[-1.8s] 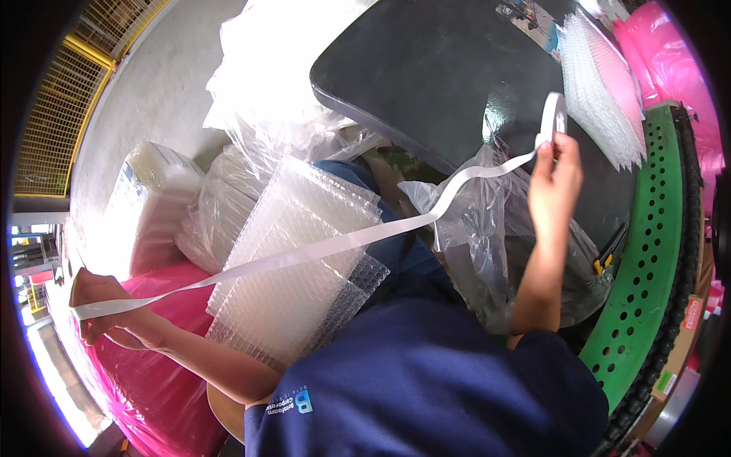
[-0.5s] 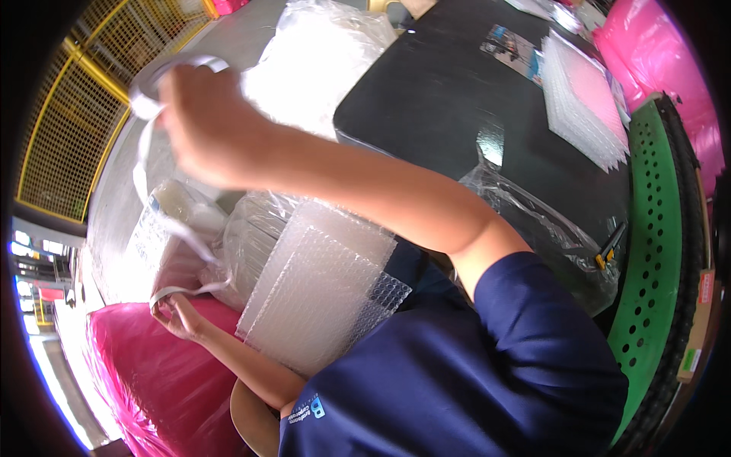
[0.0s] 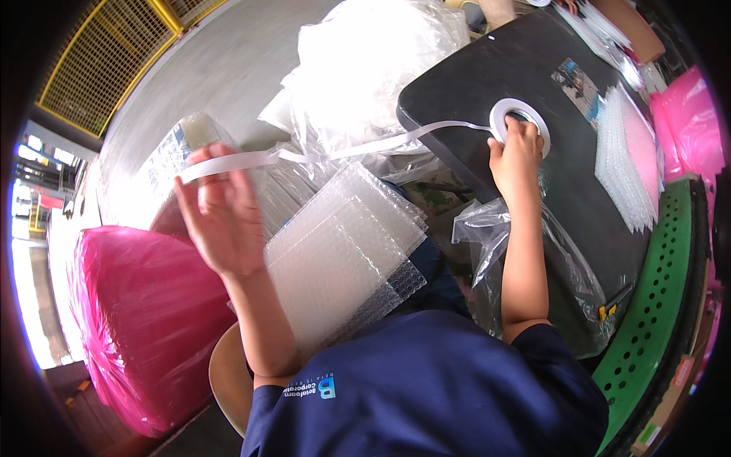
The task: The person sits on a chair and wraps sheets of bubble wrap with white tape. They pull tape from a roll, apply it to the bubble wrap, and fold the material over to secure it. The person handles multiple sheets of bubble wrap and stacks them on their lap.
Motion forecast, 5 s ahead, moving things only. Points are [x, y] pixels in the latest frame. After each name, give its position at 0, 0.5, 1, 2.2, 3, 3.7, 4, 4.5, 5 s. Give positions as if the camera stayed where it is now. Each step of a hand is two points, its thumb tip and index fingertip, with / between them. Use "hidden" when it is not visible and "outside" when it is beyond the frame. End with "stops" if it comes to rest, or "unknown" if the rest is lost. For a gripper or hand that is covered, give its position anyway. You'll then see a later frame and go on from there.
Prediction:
left hand: [176, 188]/[197, 159] [312, 197]/[295, 147] [346, 213]/[342, 187] [265, 182]/[271, 176] [141, 238]/[139, 216] [126, 275]/[125, 266] [122, 291]/[120, 279] [325, 237]/[323, 227] [345, 197]/[341, 173]
right hand: [493, 134]/[505, 119] [450, 268]/[431, 270] [469, 257]/[469, 250] [386, 279]/[380, 230] [415, 214]/[412, 196] [458, 170]/[453, 147] [517, 152]/[512, 138] [394, 270]/[392, 260] [422, 252]/[425, 250]

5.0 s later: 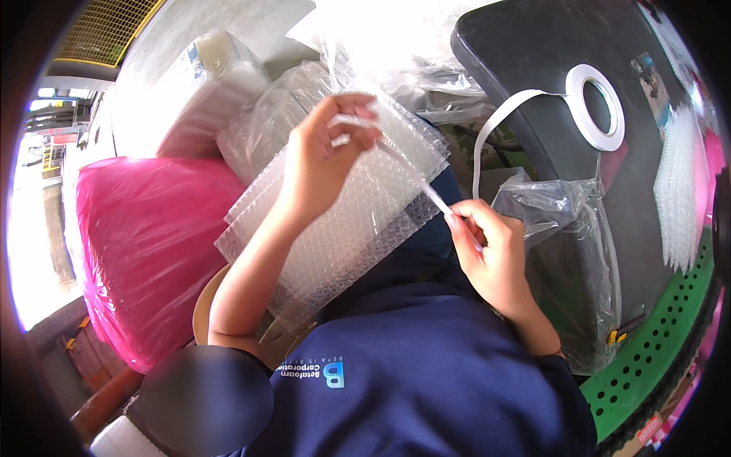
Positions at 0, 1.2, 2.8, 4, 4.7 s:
clear bubble wrap pouch: [337, 228] [336, 224] [345, 223] [340, 220] [338, 213]
left hand: [370, 134]/[370, 102] [348, 137]/[353, 127] [393, 157]/[364, 132] [427, 211]/[442, 180] [439, 200]/[443, 176]
right hand: [454, 219]/[458, 218] [405, 174]/[407, 182] [438, 208]/[446, 221] [439, 214]/[444, 220] [443, 214]/[447, 215]

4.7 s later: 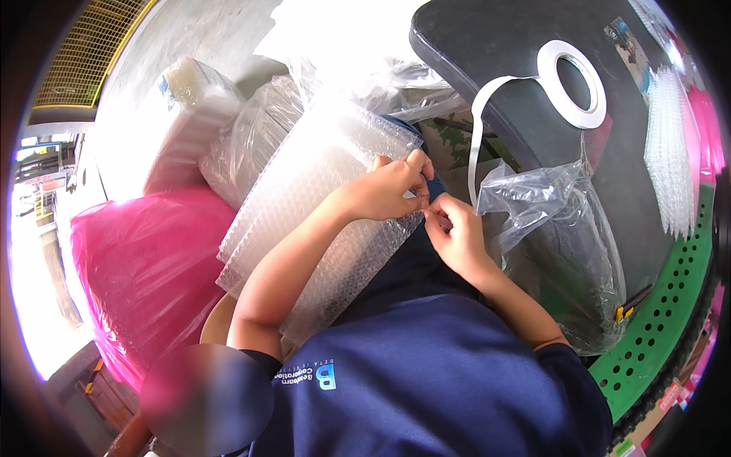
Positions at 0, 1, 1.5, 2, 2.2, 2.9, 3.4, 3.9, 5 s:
clear bubble wrap pouch: [326, 228] [260, 179] [619, 141] [602, 139] stops
clear bubble wrap pouch: hidden [326, 221] [326, 221] [325, 205] [340, 235] [342, 245] [336, 238] [338, 237] [345, 235]
stack of bubble wrap pouches: [318, 211] [318, 211] [318, 211] [323, 210] [334, 238] [321, 226] stops
left hand: [423, 203]/[423, 178] [175, 180]/[178, 141] [617, 86]/[588, 48] [296, 129]/[277, 129] [337, 165]/[306, 143] [360, 153]/[357, 128] [363, 146]/[356, 127] [367, 141]/[342, 122] [362, 136]/[341, 121]
right hand: [429, 216]/[433, 216] [425, 216]/[429, 216] [419, 221]/[425, 223] [417, 201]/[412, 198] [423, 202]/[419, 199] [382, 153]/[404, 88] [376, 150]/[401, 92] [389, 167]/[403, 104] [442, 212]/[439, 205]

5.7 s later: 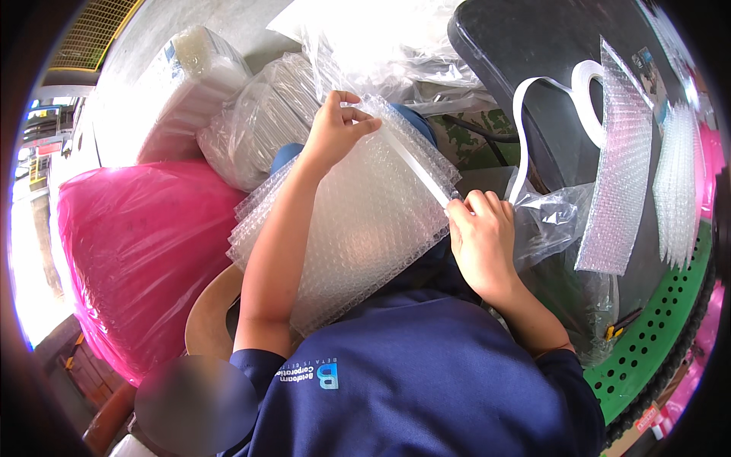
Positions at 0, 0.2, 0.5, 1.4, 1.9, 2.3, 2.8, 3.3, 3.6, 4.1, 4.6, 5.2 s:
clear bubble wrap pouch: [352, 226] [352, 226] [352, 226] [349, 217] [341, 217] [341, 214] [337, 212] [333, 210] [338, 214] [341, 209] [487, 101] [625, 182]
left hand: [376, 122]/[355, 104] [376, 121]/[355, 103] [370, 119]/[348, 103] [354, 105]/[353, 86] [439, 199]/[444, 188] [438, 196]/[438, 187] [435, 186]/[438, 184] [429, 178]/[430, 176] [405, 161]/[396, 131] [334, 182]/[299, 146] outside [419, 224]/[413, 214]
right hand: [456, 221]/[452, 212] [457, 218]/[452, 210] [460, 219]/[452, 199] [454, 204]/[453, 190] [463, 201]/[461, 197] [455, 201]/[457, 197] [452, 202]/[453, 200] [452, 262]/[436, 234] [438, 257]/[427, 221] [422, 239]/[445, 184] [430, 232]/[446, 189] [418, 236]/[445, 208]

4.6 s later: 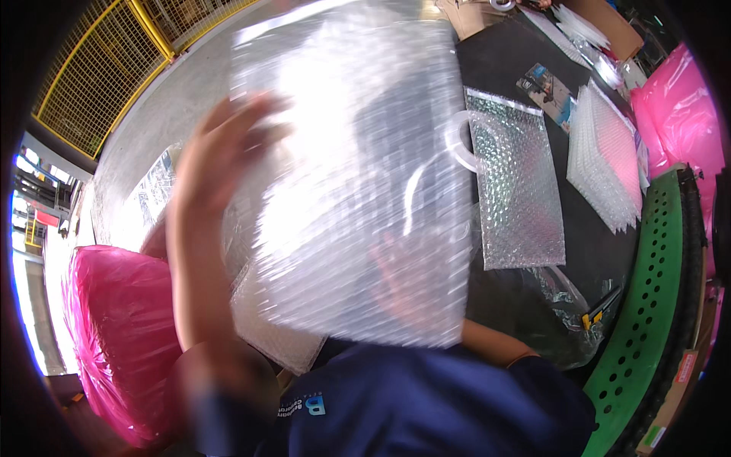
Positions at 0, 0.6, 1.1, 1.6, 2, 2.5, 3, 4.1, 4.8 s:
white tape roll: [474, 142] [474, 142] [474, 142] [474, 142] [474, 142] [474, 142] [495, 147] [510, 191] [500, 201]
clear bubble wrap pouch: [516, 183] [516, 183] [516, 183] [511, 181] [676, 165] [609, 147] hidden hidden hidden
clear bubble wrap pouch: [356, 177] [527, 187] [527, 187] [530, 183] [681, 167] [613, 146] hidden hidden hidden
left hand: [263, 101]/[268, 103] [359, 277]/[356, 273] [328, 278]/[327, 274] [299, 269]/[300, 259] [293, 272]/[292, 258] [297, 275]/[296, 254] [305, 276]/[300, 244] [235, 274]/[244, 273] [184, 252]/[185, 230]
right hand: [380, 290]/[376, 249] [363, 289]/[370, 259] [344, 304]/[328, 272] [498, 206]/[519, 177] unknown

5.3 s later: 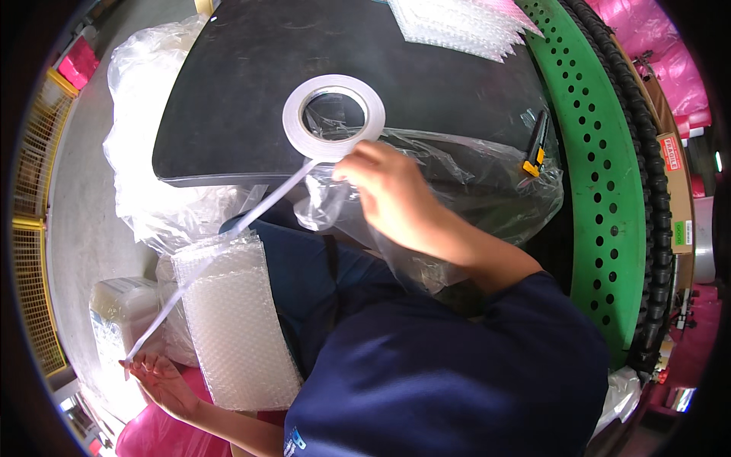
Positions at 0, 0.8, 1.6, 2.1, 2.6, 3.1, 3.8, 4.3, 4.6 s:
white tape roll: [333, 118] [402, 133] [497, 147] [493, 177] [489, 170] [488, 170] [404, 220] [261, 230] [294, 207]
clear plastic bag: [440, 206] [464, 189] [503, 216] [489, 229] [482, 231] [480, 237] [467, 228] stops
left hand: [137, 375]/[122, 354] [144, 364]/[127, 337] [154, 338]/[143, 307] [142, 344]/[126, 310] [134, 348]/[120, 314] [133, 354]/[116, 319] [135, 381]/[117, 353] outside outside
right hand: [364, 181]/[344, 176] [526, 146]/[518, 138] [564, 143]/[567, 143] [509, 151]/[506, 147] [510, 130]/[519, 134] [488, 142]/[486, 132] [405, 140]/[395, 103] [350, 256]/[331, 221] [306, 209]/[298, 182]

